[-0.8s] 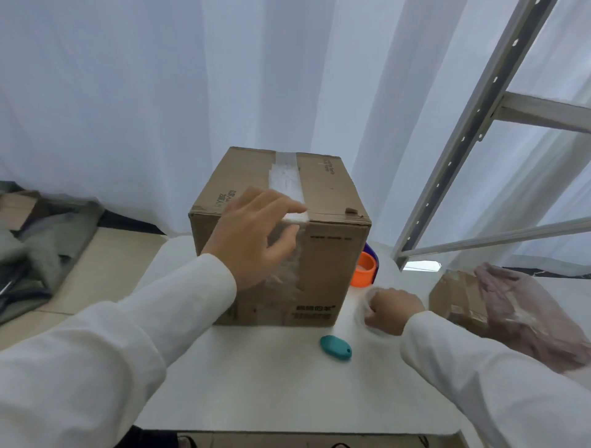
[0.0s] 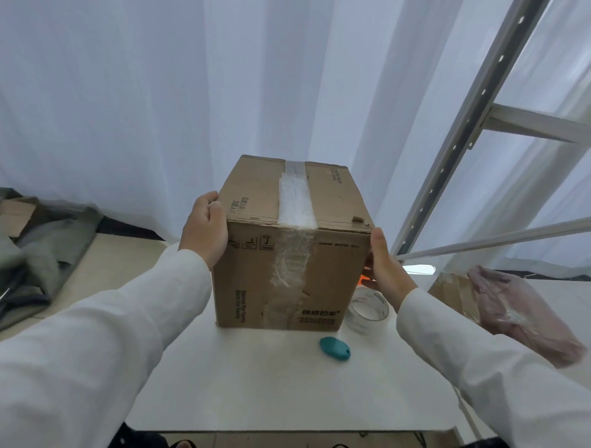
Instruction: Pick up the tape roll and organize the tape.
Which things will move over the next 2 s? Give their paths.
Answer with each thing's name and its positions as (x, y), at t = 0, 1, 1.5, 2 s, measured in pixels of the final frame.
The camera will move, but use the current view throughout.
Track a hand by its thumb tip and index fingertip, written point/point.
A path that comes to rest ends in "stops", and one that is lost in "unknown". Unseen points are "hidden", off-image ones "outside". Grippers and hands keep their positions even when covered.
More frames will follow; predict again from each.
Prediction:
teal oval cutter: (335, 348) (358, 336) (414, 345) (410, 344)
left hand: (216, 198)/(219, 186) (294, 229)/(303, 210) (316, 239)/(325, 224) (318, 241)/(326, 226)
right hand: (373, 226)/(346, 251) (358, 338)/(356, 337) (411, 346)/(419, 344) (402, 344)/(408, 331)

